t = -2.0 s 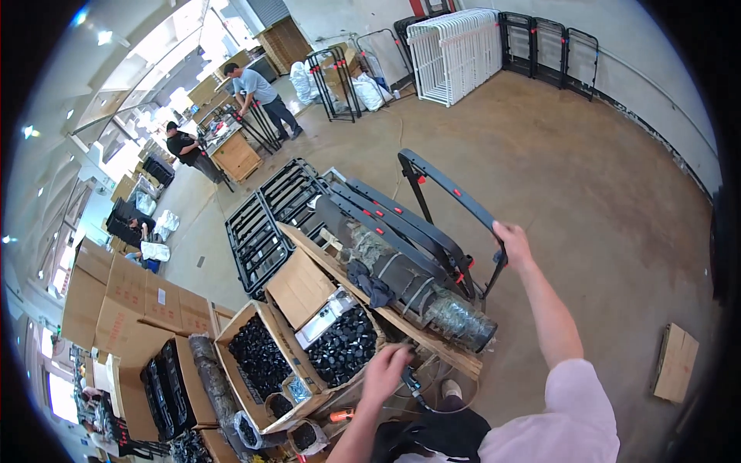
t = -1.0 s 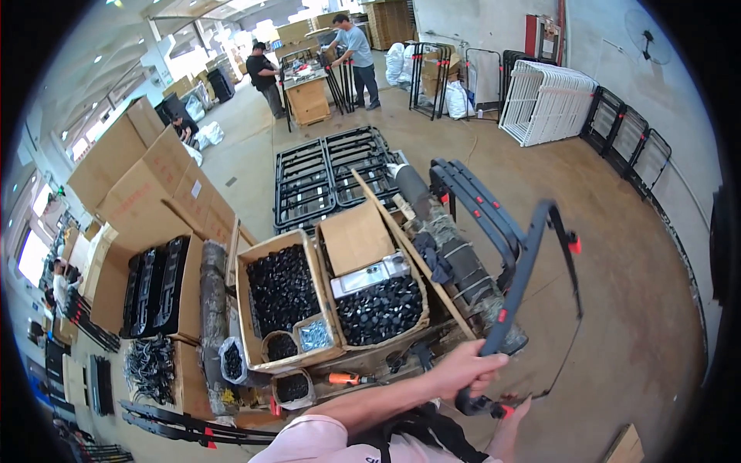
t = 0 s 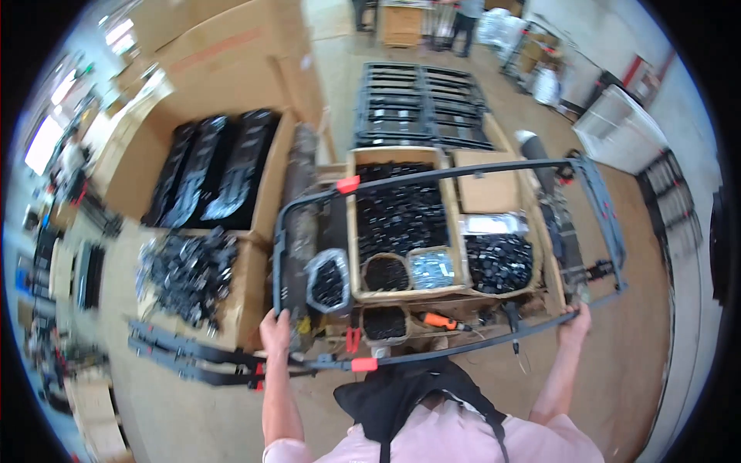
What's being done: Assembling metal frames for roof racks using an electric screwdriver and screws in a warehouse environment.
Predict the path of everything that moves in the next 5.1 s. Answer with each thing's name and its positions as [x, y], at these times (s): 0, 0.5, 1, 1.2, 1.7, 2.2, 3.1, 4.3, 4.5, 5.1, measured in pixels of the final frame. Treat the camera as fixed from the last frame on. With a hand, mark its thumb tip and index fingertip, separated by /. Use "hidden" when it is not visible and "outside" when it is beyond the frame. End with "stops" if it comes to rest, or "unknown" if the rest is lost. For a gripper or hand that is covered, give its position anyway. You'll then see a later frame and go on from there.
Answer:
black rectangular metal frame with red clips: [452, 262] [425, 270] [437, 273] stops
black pistol-grip power driver with hose: [511, 313] [511, 313] [503, 311] [518, 313] [602, 340] [624, 309] [618, 307] [610, 235] [589, 187] [579, 167]
left hand: [285, 312]/[287, 316] [275, 309]/[264, 303] [376, 277]/[375, 272] [437, 277]/[437, 273] [584, 287]/[583, 286] [620, 305]/[616, 302] [614, 304]/[611, 301] [607, 229]/[604, 236] [587, 176]/[586, 184] [577, 156]/[576, 164]
right hand: [580, 300]/[578, 306] [532, 334]/[529, 334] [496, 319]/[503, 316] [510, 327]/[516, 320] [587, 348]/[584, 355] [608, 316]/[603, 331] [600, 314]/[596, 328] [597, 247]/[595, 253] [581, 199]/[580, 205] [572, 179]/[572, 185]

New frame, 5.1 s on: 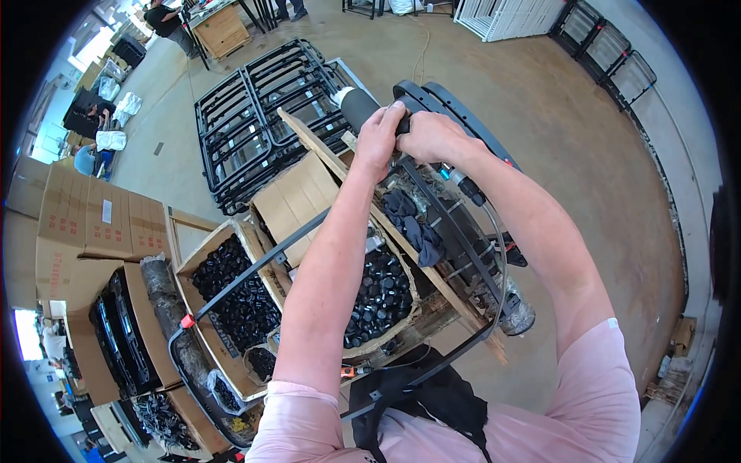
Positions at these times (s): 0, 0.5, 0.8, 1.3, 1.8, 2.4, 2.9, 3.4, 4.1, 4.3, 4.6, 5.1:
black pistol-grip power driver with hose: [404, 127] [402, 128] [405, 128] [397, 129] [381, 128] [248, 369] [233, 357] [232, 353] [231, 348] [231, 349] [232, 350] [233, 355]
left hand: [399, 104]/[409, 113] [397, 108]/[405, 118] [401, 110]/[402, 117] [371, 130]/[369, 132] [300, 284]/[316, 278] [227, 345]/[245, 343] [219, 344]/[226, 351] [216, 340]/[224, 346] [215, 332]/[219, 339] [214, 331]/[218, 339] [219, 335]/[220, 343] [222, 341]/[221, 347]
right hand: [406, 147]/[418, 151] [403, 147]/[413, 152] [404, 149]/[417, 160] [402, 151]/[407, 154] [381, 147]/[388, 151] [262, 380]/[242, 358] [247, 373]/[236, 353] [247, 369]/[235, 348] [244, 362]/[227, 335] [242, 361]/[227, 345] [244, 364]/[230, 348] [245, 369]/[230, 352]

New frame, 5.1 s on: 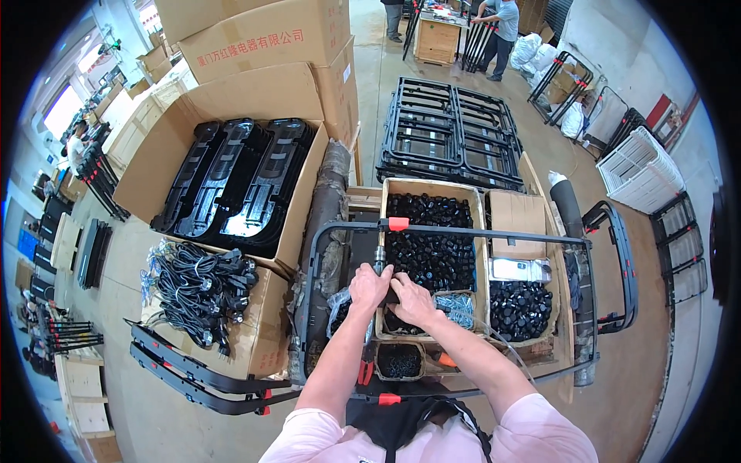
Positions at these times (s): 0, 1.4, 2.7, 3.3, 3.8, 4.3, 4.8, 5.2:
black pistol-grip power driver with hose: [388, 287] [401, 286] [405, 281] [408, 298] [400, 403] [384, 430] [378, 428] [379, 423]
left hand: [391, 267]/[368, 272] [405, 266]/[385, 274] [409, 262]/[392, 272] [413, 279]/[393, 285] [403, 395]/[389, 390] [381, 420]/[378, 423] [378, 416]/[371, 419] [379, 412]/[371, 413]
right hand: [392, 307]/[392, 283] [408, 306]/[413, 275] [409, 302]/[409, 280] [413, 321]/[415, 293] [411, 422]/[407, 397] [394, 449]/[391, 425] [384, 449]/[387, 422] unknown

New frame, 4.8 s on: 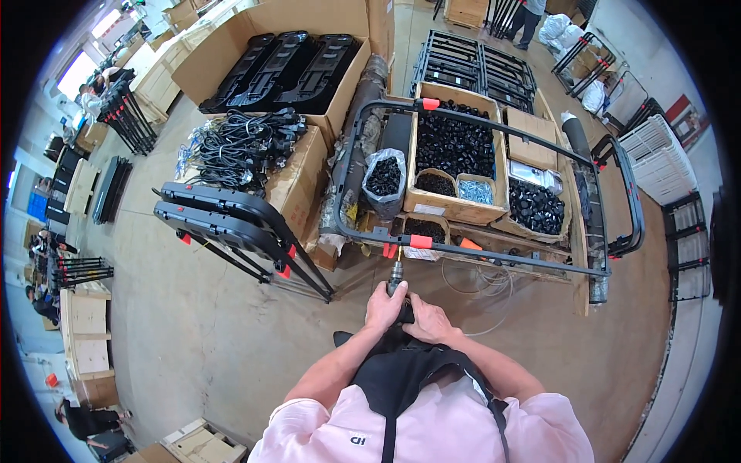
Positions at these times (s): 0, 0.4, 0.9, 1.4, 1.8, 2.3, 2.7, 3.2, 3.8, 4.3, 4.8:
black pistol-grip power driver with hose: [401, 301] [402, 296] [400, 297] [398, 303] [410, 307] [414, 304] [412, 303] [414, 299] [412, 306] [423, 315] [529, 283]
left hand: [402, 284]/[393, 294] [404, 279]/[393, 288] [404, 279]/[393, 287] [402, 287]/[394, 294] [413, 290]/[404, 300] [418, 288]/[409, 298] [418, 285]/[408, 292] [419, 280]/[408, 288] [418, 289]/[408, 296] [429, 303]/[418, 307] [514, 242]/[511, 240]

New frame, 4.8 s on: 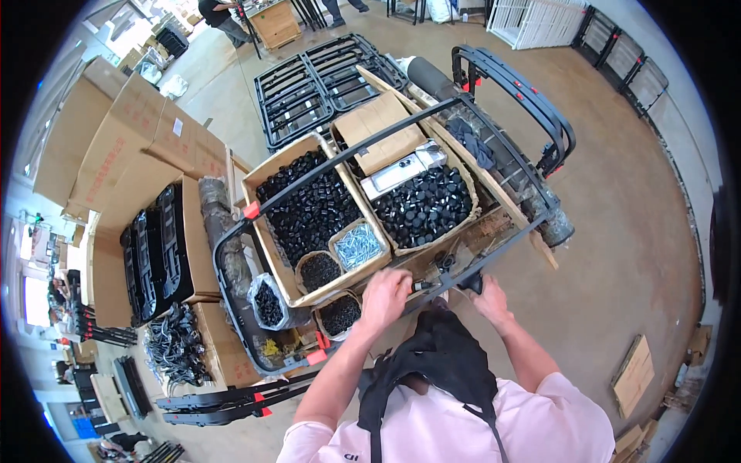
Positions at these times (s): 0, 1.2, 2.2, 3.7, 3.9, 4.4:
black pistol-grip power driver with hose: [470, 281] [480, 247] stops
black round knob screw: hidden [404, 174] [446, 100] stops
black round knob screw: hidden hidden [508, 226] [556, 227] [553, 220] [553, 217]
left hand: [409, 282]/[407, 278] [408, 172]/[404, 169] [446, 102]/[450, 94] [450, 99]/[453, 96] [446, 97]/[454, 95] [453, 99]/[454, 94]
right hand: [471, 296]/[481, 275] [443, 222]/[442, 218] [505, 231]/[506, 223] [554, 234]/[557, 223] [552, 228]/[554, 217] [549, 219]/[556, 215]

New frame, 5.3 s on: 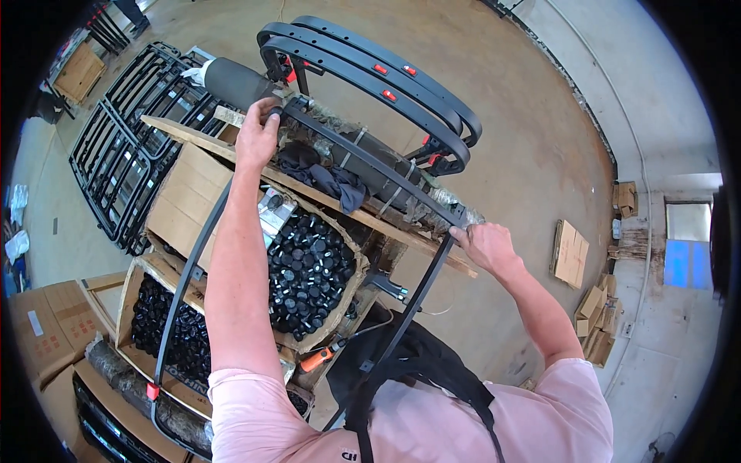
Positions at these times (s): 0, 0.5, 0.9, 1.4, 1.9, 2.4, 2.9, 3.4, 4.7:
left hand: [276, 114]/[279, 102] [283, 113]/[280, 101] [278, 116]/[276, 100] [293, 116]/[274, 91] [260, 113]/[225, 102] [275, 113]/[247, 115] [285, 127]/[271, 120] [208, 350]/[206, 348] outside
right hand: [455, 240]/[475, 232] [475, 244]/[476, 239] [475, 241]/[476, 238] [454, 237]/[467, 233] [451, 237]/[466, 235] [452, 236]/[467, 234] [447, 234]/[461, 230] [428, 216]/[442, 208] [365, 325]/[377, 302]

